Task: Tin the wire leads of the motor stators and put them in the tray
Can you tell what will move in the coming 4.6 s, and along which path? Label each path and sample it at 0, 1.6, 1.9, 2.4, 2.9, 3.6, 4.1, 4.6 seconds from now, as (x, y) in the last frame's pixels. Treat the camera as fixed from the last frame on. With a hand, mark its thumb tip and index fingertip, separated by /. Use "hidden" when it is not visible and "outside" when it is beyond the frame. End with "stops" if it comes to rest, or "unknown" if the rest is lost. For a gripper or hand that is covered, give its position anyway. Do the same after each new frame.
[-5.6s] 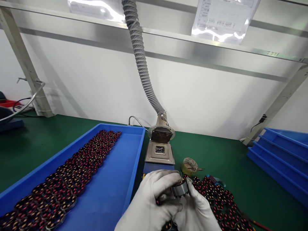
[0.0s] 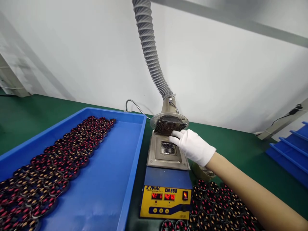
round motor stator with copper windings: hidden (110, 212) outside outside outside hidden hidden hidden
right hand: (179, 140)/(171, 140) outside/(122, 193) outside unknown

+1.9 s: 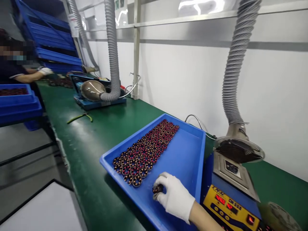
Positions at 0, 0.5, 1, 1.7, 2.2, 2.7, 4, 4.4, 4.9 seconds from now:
round motor stator with copper windings: (158, 189) (141, 190) (141, 190) hidden hidden hidden hidden hidden hidden
right hand: (158, 196)/(154, 190) (182, 183)/(168, 170) unknown

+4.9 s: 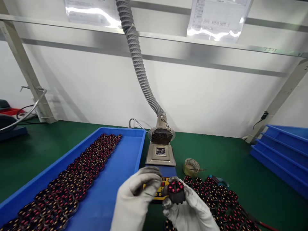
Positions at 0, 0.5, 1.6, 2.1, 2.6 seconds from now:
round motor stator with red windings: (176, 191) (175, 193) (175, 191) (177, 195) (173, 198)
left hand: (160, 180)/(162, 180) (175, 193)/(175, 187) (165, 184)/(163, 172) (171, 181)/(166, 172) (171, 184)/(166, 172)
right hand: (184, 186)/(174, 180) (183, 189)/(172, 186) (173, 199)/(180, 186) (176, 200)/(181, 195) (175, 205)/(179, 200)

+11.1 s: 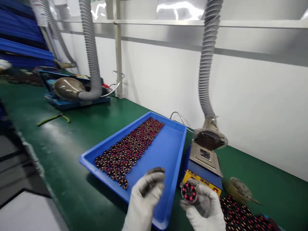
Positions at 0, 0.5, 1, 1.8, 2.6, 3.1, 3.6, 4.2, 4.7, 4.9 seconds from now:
round motor stator with red windings: (189, 192) (135, 175) (143, 173) stops
round motor stator with copper windings: hidden hidden hidden (279, 207) (262, 209) (258, 201) (250, 197) (250, 197) (244, 198) (242, 194)
right hand: (188, 197)/(195, 188) (138, 184)/(130, 178) outside (304, 219)/(277, 196) (293, 213)/(284, 214) (278, 208)/(264, 199) (293, 214)/(282, 199) (261, 200)/(236, 184) (247, 196)/(232, 186) (248, 196)/(232, 181)

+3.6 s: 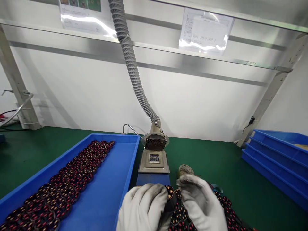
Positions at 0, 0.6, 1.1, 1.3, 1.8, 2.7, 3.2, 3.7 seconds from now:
round motor stator with copper windings: (169, 195) (163, 199) (162, 202) (161, 198) (164, 199) (168, 201) (162, 202) (166, 202)
left hand: (158, 204)/(163, 195) (144, 189)/(151, 192) (154, 190)/(155, 194) (159, 200)/(158, 186) (162, 197)/(162, 194) (154, 195)/(151, 185) (160, 191)/(162, 178) (161, 193)/(157, 184)
right hand: (186, 195)/(185, 182) (169, 196)/(159, 188) (164, 197)/(159, 192) (164, 197)/(157, 186) (168, 188)/(159, 188) (178, 196)/(163, 195) (163, 209)/(170, 200) (166, 207)/(174, 203)

